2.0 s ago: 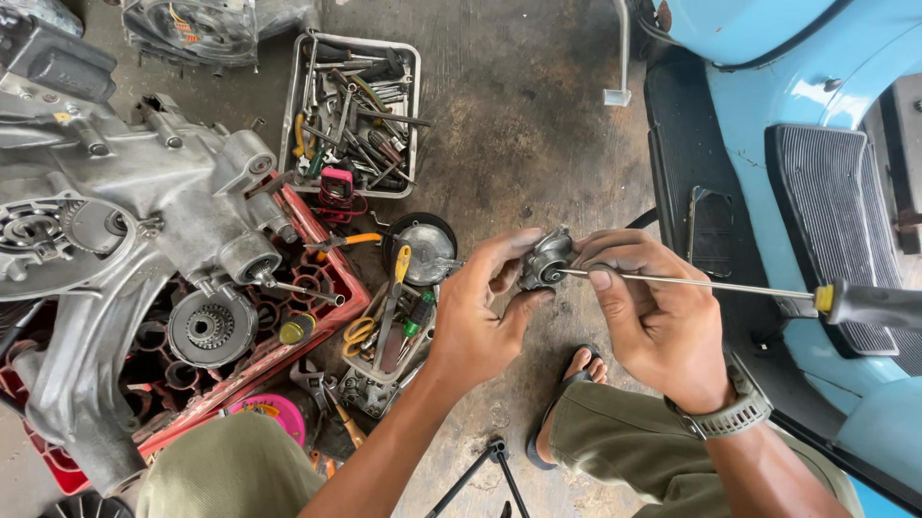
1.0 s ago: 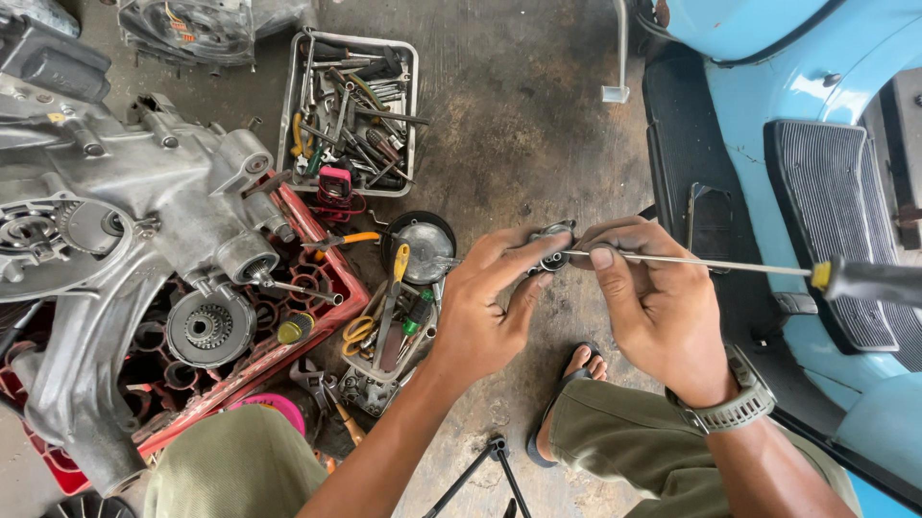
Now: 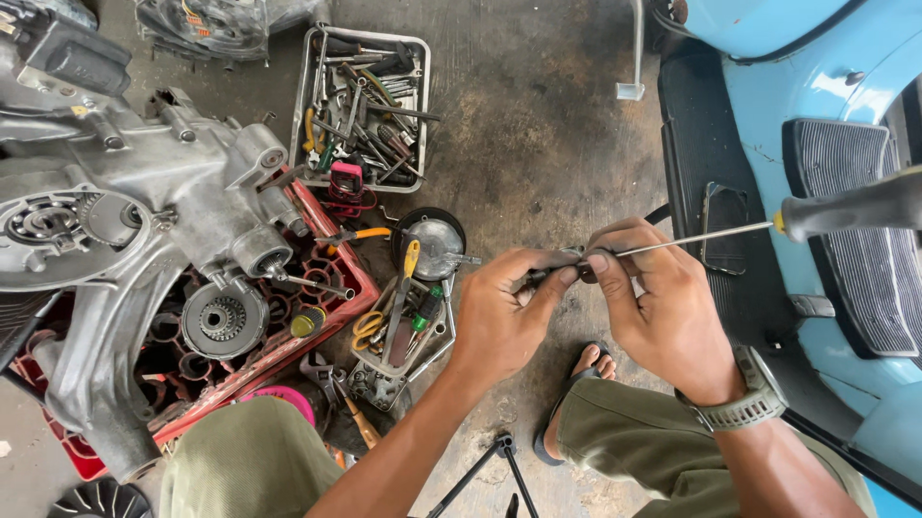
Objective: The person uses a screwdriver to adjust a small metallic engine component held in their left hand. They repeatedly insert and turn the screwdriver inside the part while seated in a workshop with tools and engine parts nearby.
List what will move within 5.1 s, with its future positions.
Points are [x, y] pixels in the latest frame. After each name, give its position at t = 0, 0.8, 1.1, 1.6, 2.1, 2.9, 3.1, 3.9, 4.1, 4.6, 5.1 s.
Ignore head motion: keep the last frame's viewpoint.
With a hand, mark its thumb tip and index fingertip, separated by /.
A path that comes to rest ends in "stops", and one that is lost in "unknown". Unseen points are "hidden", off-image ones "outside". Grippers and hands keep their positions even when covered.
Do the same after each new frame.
long screwdriver with black and yellow handle: [764, 226] [703, 246] [693, 231] [780, 276] [798, 295] [798, 278] [794, 280] [786, 272] [786, 265] [796, 287] [801, 331]
small metal carburetor cover: [565, 266] [542, 268] [533, 263] [560, 270] [560, 268] [556, 270] [555, 272] [540, 277] [539, 274] [543, 278] [543, 287]
left hand: [572, 274]/[575, 262] [553, 272]/[553, 270] [540, 264]/[544, 259] [576, 292]/[570, 262] [569, 285]/[568, 263] [567, 289]/[565, 263] [565, 291]/[561, 263] [546, 294]/[550, 267] [544, 294]/[545, 263] [548, 301]/[541, 256] [535, 303]/[547, 261]
right hand: [598, 256]/[598, 255] [642, 242]/[719, 215] [571, 297]/[620, 197] [617, 268]/[617, 260] [623, 270]/[619, 266] [620, 270]/[621, 263] [617, 268]/[616, 262] [605, 269]/[603, 258] [607, 268]/[608, 255] [602, 275]/[608, 261] [614, 300]/[632, 284]

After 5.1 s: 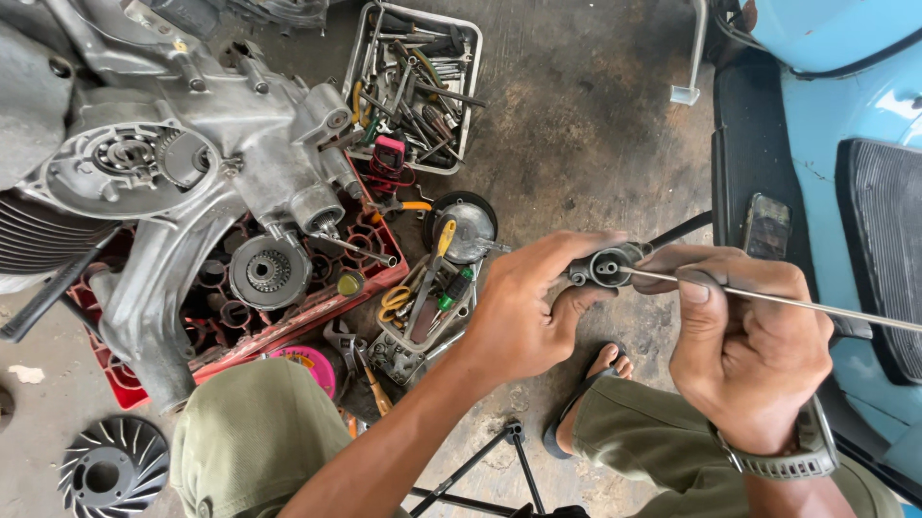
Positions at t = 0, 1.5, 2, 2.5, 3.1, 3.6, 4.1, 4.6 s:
long screwdriver with black and yellow handle: [893, 322] outside [890, 335] [697, 396] [448, 500] [443, 493] [449, 504] [476, 468]
small metal carburetor cover: [609, 266] [588, 286] [536, 314] [448, 386] [375, 404] [368, 393] [368, 380] [364, 383]
left hand: [597, 283]/[621, 240] [564, 300]/[606, 260] [515, 331]/[551, 291] [453, 393]/[464, 358] [387, 412]/[392, 382] [383, 402]/[387, 365] [384, 391]/[383, 357] [380, 390]/[377, 356]
right hand: [693, 280]/[710, 267] [679, 306]/[700, 297] [617, 322]/[631, 302] [492, 406]/[501, 389] [394, 462]/[397, 432] [391, 430]/[393, 425] [392, 434]/[381, 424] [402, 421]/[385, 400]

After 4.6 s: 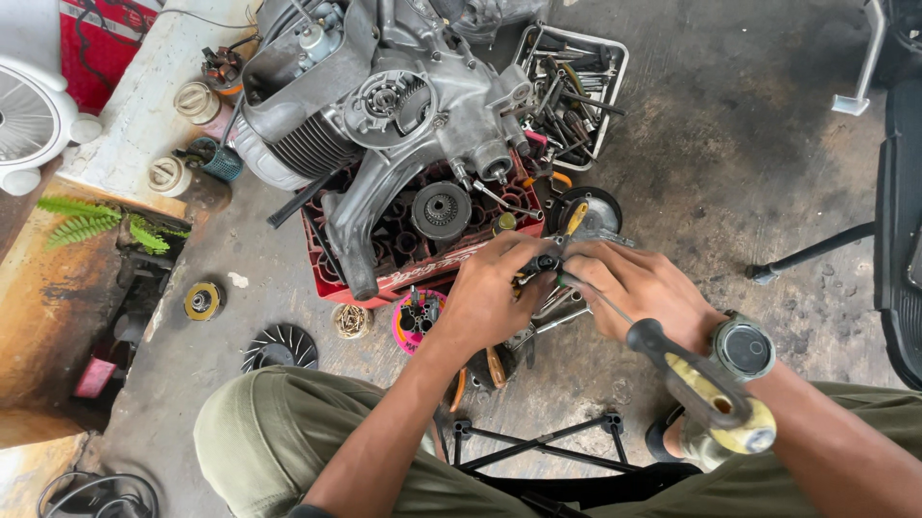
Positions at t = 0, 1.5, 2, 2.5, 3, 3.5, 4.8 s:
long screwdriver with black and yellow handle: [637, 328] [665, 316] [757, 239] [709, 287] [679, 341] [678, 366] [683, 312]
left hand: [553, 273]/[559, 242] [541, 268]/[534, 239] [548, 270]/[525, 230] [545, 270]/[551, 234] [546, 263]/[552, 227] [535, 262]/[553, 227] [541, 255]/[554, 230]
right hand: [580, 282]/[566, 268] [593, 262]/[588, 253] [611, 241]/[607, 230] [590, 260]/[574, 245] [587, 254]/[567, 266] [613, 276]/[568, 275] [587, 264]/[578, 263]

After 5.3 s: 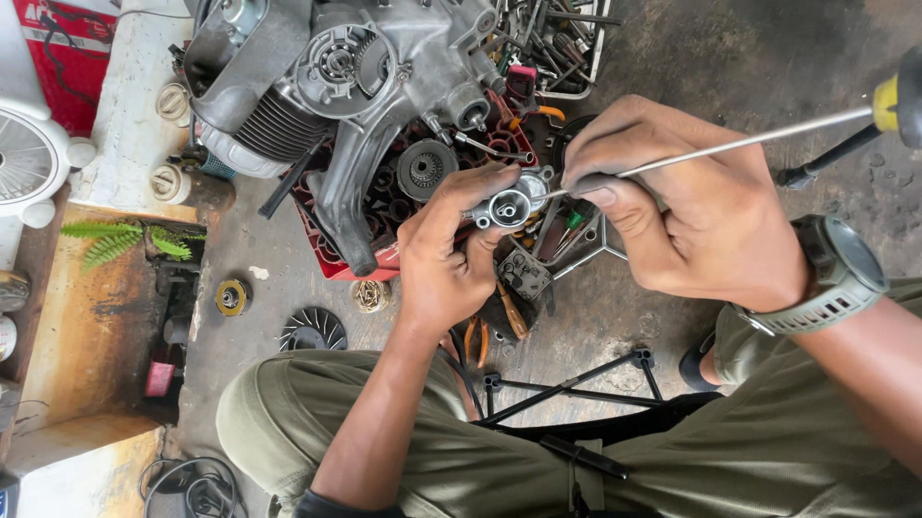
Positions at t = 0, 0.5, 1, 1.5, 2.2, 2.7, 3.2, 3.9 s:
long screwdriver with black and yellow handle: [857, 114] [801, 236] [689, 317] [686, 270] [752, 265] [647, 283] [646, 268] [653, 255]
small metal carburetor cover: [513, 203] [502, 197] [502, 189] [495, 182] [481, 180] [482, 183] stops
left hand: [502, 211]/[509, 178] [495, 210]/[497, 171] [496, 207]/[490, 168] [507, 204]/[472, 183] [502, 198]/[458, 189] [498, 205]/[458, 196] stops
right hand: [596, 188]/[575, 171] [576, 227]/[543, 199] [547, 216]/[522, 218] [534, 225]/[509, 210] [549, 230]/[526, 207] [519, 228]/[488, 213] [513, 231]/[488, 209] [508, 233]/[492, 209]

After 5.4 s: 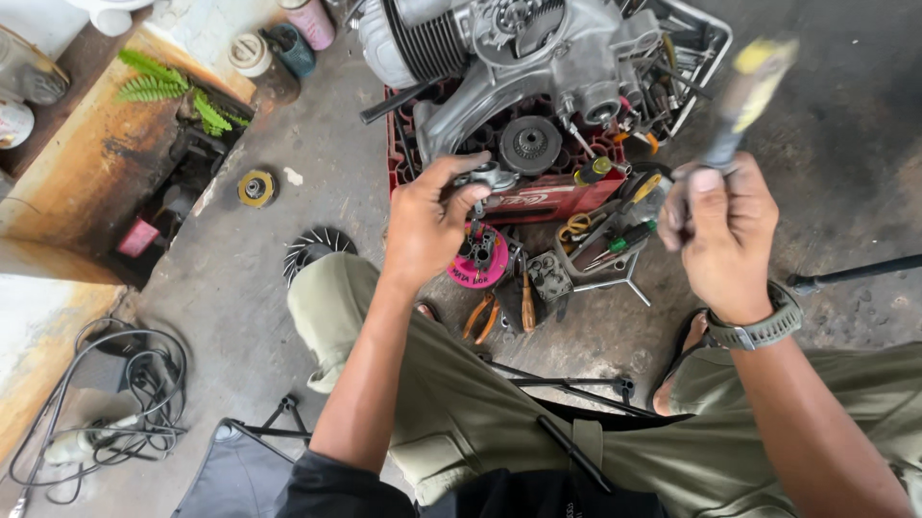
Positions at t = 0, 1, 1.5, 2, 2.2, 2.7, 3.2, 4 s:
long screwdriver with black and yellow handle: [713, 165] [534, 232] [528, 240] [545, 231] [547, 229] [578, 209] [573, 226] [546, 233]
small metal carburetor cover: [487, 178] [508, 242] [504, 238] [525, 235] [524, 233] [551, 215] [540, 239] [519, 229]
gray metal carburetor body: [480, 249] hidden hidden [482, 243] [481, 245] [498, 228] [520, 249] [516, 238]
left hand: [486, 185]/[485, 159] [499, 239]/[497, 223] [482, 220]/[493, 215] [505, 266]/[453, 237] [500, 264]/[461, 244] [517, 257]/[481, 231] [557, 279]/[504, 233] [553, 262]/[504, 229]
right hand: [703, 175]/[685, 181] [519, 254]/[525, 243] [516, 247]/[523, 231] [527, 235]/[535, 229] [535, 236]/[542, 230] [556, 221]/[567, 215] [552, 250]/[562, 235] [524, 243]/[537, 222]

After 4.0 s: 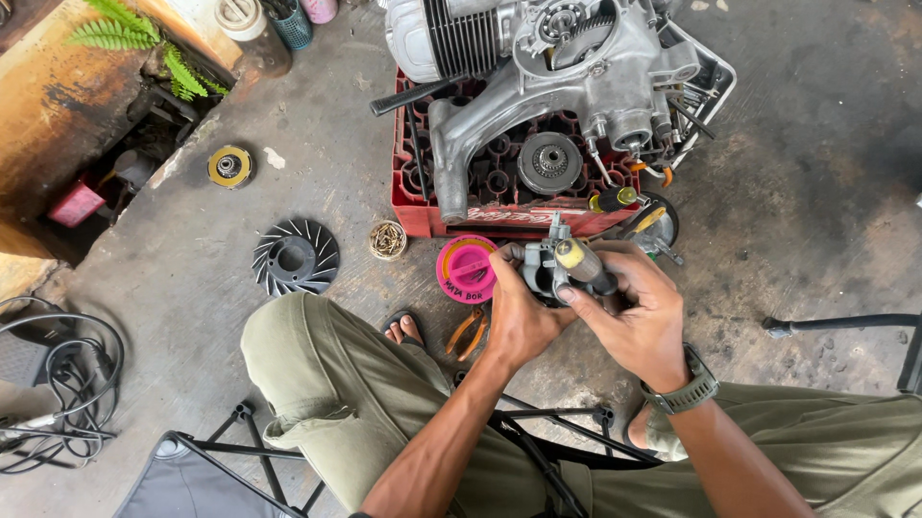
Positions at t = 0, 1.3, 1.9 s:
long screwdriver with black and yellow handle: [592, 275] [663, 288] [638, 265]
small metal carburetor cover: [562, 266] [593, 267] [598, 266]
gray metal carburetor body: [543, 269] [571, 295] [567, 279]
left hand: [578, 299]/[526, 257] [587, 339]/[577, 245] [597, 320]/[544, 250]
right hand: [565, 282]/[583, 261] [611, 276]/[654, 289] [596, 264]/[601, 248]

